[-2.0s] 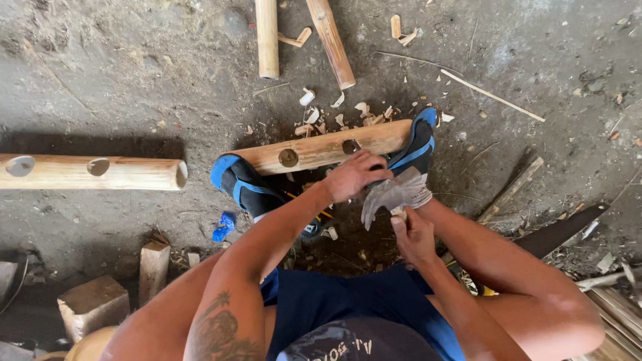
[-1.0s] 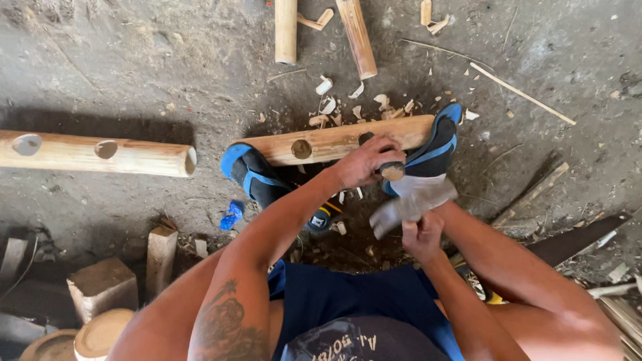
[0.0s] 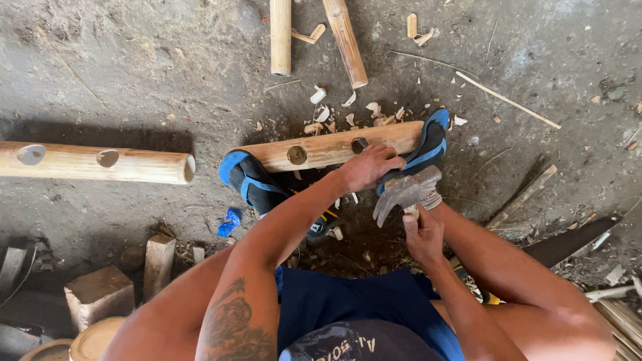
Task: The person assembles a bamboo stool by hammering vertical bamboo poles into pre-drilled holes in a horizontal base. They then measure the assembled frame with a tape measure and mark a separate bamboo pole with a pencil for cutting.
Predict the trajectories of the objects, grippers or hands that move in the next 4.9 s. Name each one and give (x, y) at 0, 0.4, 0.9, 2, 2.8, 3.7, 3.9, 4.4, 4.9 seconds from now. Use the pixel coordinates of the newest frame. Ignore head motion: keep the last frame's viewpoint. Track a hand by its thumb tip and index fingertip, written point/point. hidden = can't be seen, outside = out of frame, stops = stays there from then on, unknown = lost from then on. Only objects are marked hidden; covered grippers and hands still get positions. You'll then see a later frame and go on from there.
claw hammer with wooden handle: (411, 208) (402, 204) (391, 192) (377, 203) (405, 170) (430, 162) (453, 165) (541, 148) (495, 96)
dark chisel: (363, 148) (364, 147) (359, 146) (356, 161) hidden (291, 97) stops
thin brownish bamboo pole: (344, 40) (344, 40) (344, 40) (344, 40) (344, 40) (394, 36) (412, 32) (357, 64) (389, 82)
left hand: (380, 182)/(403, 166) (379, 181)/(399, 161) (361, 175)/(379, 160) (343, 175)/(364, 156) (316, 112)/(314, 84) (402, 88)/(386, 43) (405, 101)/(395, 58) (379, 112)/(369, 67) (395, 119)/(388, 70)
right hand: (405, 213)/(407, 210) (396, 207)/(398, 205) (386, 199)/(389, 200) (372, 210)/(385, 208) (394, 171)/(403, 180) (420, 160)/(420, 175) (442, 164)/(440, 173) (515, 153)/(515, 152) (489, 121)/(526, 91)

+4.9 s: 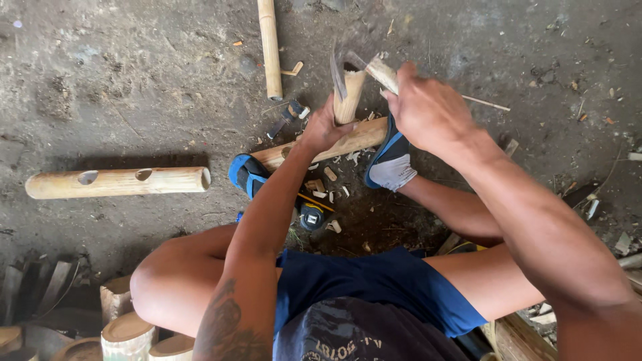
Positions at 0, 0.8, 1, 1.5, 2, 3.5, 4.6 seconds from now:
claw hammer with wooden handle: (386, 76) (386, 187) (358, 181) (356, 180) (369, 185) (355, 191) (404, 81)
tan bamboo tube with two holes: (321, 145) (265, 124) (221, 55) (219, 46) (299, 81) (307, 142) (308, 137)
thin brownish bamboo pole: (347, 100) (382, 72) (377, 119) (394, 105) (407, 3) (340, 91) (358, 90)
left hand: (356, 125)/(343, 91) (349, 113)/(349, 84) (349, 119)/(372, 98) (367, 102)/(387, 86) (412, 22)/outside (359, 116)/(335, 87) (378, 102)/(370, 67)
right hand: (386, 91)/(407, 71) (370, 179)/(377, 182) (357, 187)/(364, 184) (356, 188)/(363, 181) (349, 165)/(364, 150) (357, 197)/(362, 190) (415, 108)/(422, 85)

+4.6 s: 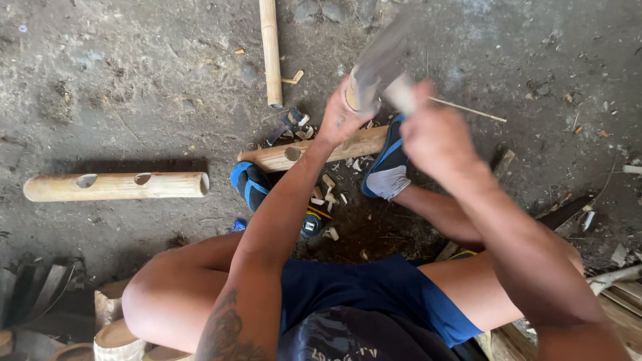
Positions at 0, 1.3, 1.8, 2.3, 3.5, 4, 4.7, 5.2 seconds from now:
claw hammer with wooden handle: (401, 92) (410, 117) (350, 124) (373, 82) (382, 77) (304, 43) (319, 93) (349, 132)
thin brownish bamboo pole: (356, 100) (333, 89) stops
thin pale yellow bamboo pole: (271, 50) (271, 50) (266, 43) (239, 24) (250, 96) (267, 95) (271, 104) (284, 107)
left hand: (376, 112)/(368, 78) (285, 122)/(266, 111) (288, 110)/(273, 106) (294, 97)/(279, 83) (285, 110)/(272, 91) (296, 112)/(282, 84) (295, 101)/(272, 83) (297, 170)/(296, 176)
right hand: (411, 118)/(418, 96) (411, 135)/(420, 121) (352, 138)/(354, 118) (387, 103)/(397, 86) (383, 96)/(388, 82) (323, 73)/(322, 44) (331, 115)/(332, 87) (339, 144)/(344, 134)

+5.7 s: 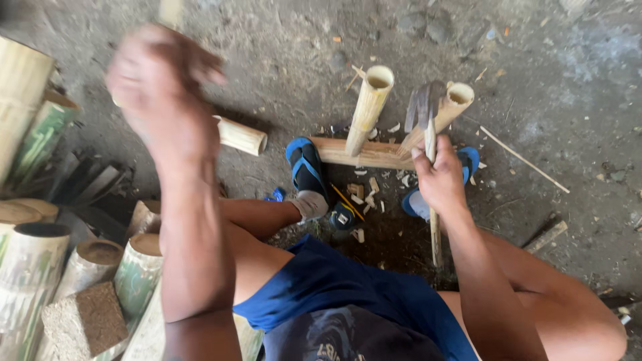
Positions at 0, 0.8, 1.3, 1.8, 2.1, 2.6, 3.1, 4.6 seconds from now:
claw hammer with wooden handle: (431, 148) (344, 173) (413, 142) (512, 93) (547, 83) (552, 88) (561, 95) (560, 82)
thin pale yellow bamboo pole: (367, 112) (367, 112) (367, 112) (367, 112) (367, 112) (371, 103) (369, 96) (375, 89)
thick pale bamboo tube with two holes: (226, 132) (185, 124) (211, 42) outside outside (396, 47) (421, 44) (422, 39)
left hand: (194, 68)/(218, 86) (247, 128)/(214, 149) (215, 52)/(219, 39) outside (427, 17)/(372, 12) (383, 98)/(370, 65) (380, 84)/(350, 44) (363, 80)/outside
right hand: (414, 150)/(423, 147) (342, 183)/(348, 176) (397, 152)/(396, 135) (494, 72)/(505, 48) (554, 54)/(547, 48) (574, 64)/(551, 68) (589, 64)/(563, 70) (588, 47)/(569, 52)

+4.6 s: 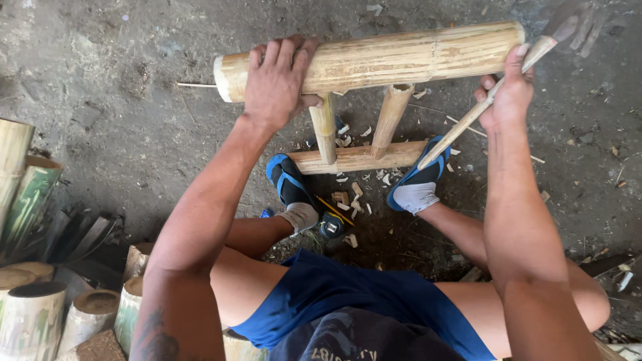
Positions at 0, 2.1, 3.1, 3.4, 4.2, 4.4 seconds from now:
claw hammer with wooden handle: (507, 82) hidden hidden (455, 77) (531, 101) (482, 9)
thick pale bamboo tube with two holes: (369, 62) (353, 42) (363, 42) (359, 48) (364, 48) (359, 44)
left hand: (320, 108)/(313, 35) (334, 75)/(362, 0) (338, 80)/(366, 9) (341, 78)/(369, 11) (358, 81)/(376, 12) (356, 76)/(379, 9)

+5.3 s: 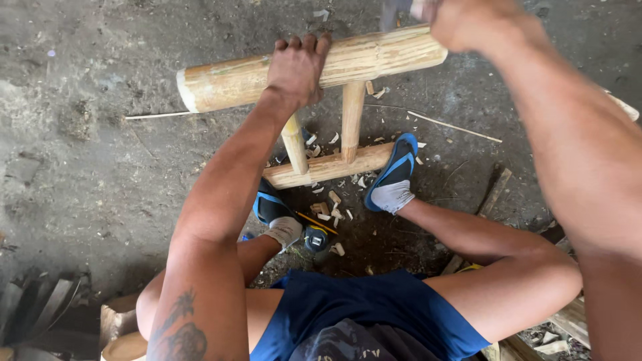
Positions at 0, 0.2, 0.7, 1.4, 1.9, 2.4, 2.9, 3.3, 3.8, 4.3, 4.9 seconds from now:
claw hammer with wooden handle: (426, 12) (421, 16) (408, 23) (494, 58) (421, 79) (296, 33) (279, 52) (273, 35) (313, 84) (388, 232) (382, 229)
tan bamboo tube with two holes: (327, 166) (327, 166) (327, 166) (327, 166) (327, 166) (327, 166) (327, 166) (327, 166) (327, 166) (327, 166) (187, 127)
thin brownish bamboo pole: (352, 119) (352, 119) (352, 119) (352, 119) (352, 119) (352, 119) (352, 119) (352, 119) (352, 119) (352, 119) (327, 126)
thin pale yellow bamboo pole: (294, 140) (294, 140) (294, 140) (294, 140) (294, 140) (294, 140) (294, 140) (294, 140) (294, 140) (298, 146) (302, 108)
thick pale bamboo tube with two holes: (313, 68) (313, 64) (316, 70) (316, 70) (324, 72) (328, 73) (331, 78) (331, 73) (334, 83) (330, 93) (409, 77)
left hand: (314, 96)/(320, 35) (318, 93)/(320, 33) (275, 49)/(260, 69) (280, 47)/(262, 68) (250, 39)/(245, 28) (234, 23)/(236, 30) (216, 34)/(206, 23) (187, 30)/(186, 26) (193, 41)/(167, 37) (316, 154)/(290, 139) (303, 121)/(305, 101)
right hand: (433, 22)/(433, 19) (428, 31)/(422, 27) (414, 35)/(425, 21) (438, 24)/(436, 16) (345, 8)/(353, 11) (296, 36)/(308, 36) (284, 50)/(297, 35) (278, 46)/(284, 41) (314, 102)/(319, 98) (365, 232)/(367, 223) (321, 250)/(308, 223)

